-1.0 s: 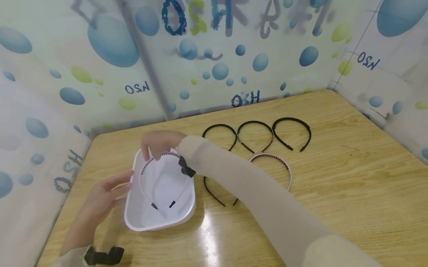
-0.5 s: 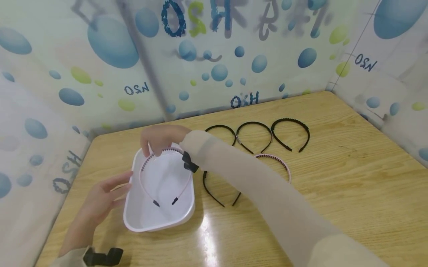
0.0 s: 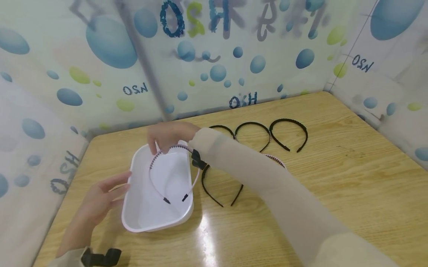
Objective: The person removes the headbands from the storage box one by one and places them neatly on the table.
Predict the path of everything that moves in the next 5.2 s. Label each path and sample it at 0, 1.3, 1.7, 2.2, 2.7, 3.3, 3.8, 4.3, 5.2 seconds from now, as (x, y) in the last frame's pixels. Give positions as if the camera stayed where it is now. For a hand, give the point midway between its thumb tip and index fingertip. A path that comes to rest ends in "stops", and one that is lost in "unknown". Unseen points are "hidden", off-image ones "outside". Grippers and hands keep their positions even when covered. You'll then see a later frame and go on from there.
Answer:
pink headband with black teeth and tips: (175, 172) (207, 163) (219, 159) (233, 156) (248, 154) (266, 152) (278, 153) (289, 155) (309, 166)
right hand: (156, 152) (187, 146) (200, 142) (214, 139) (228, 137) (246, 135) (257, 136) (268, 137) (288, 147)

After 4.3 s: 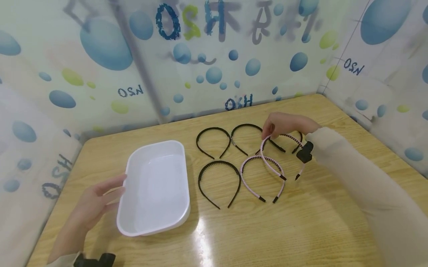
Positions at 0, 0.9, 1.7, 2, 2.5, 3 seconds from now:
pink headband with black teeth and tips: (284, 156) (304, 167) (308, 172) stops
right hand: (264, 138) (283, 148) (286, 155) stops

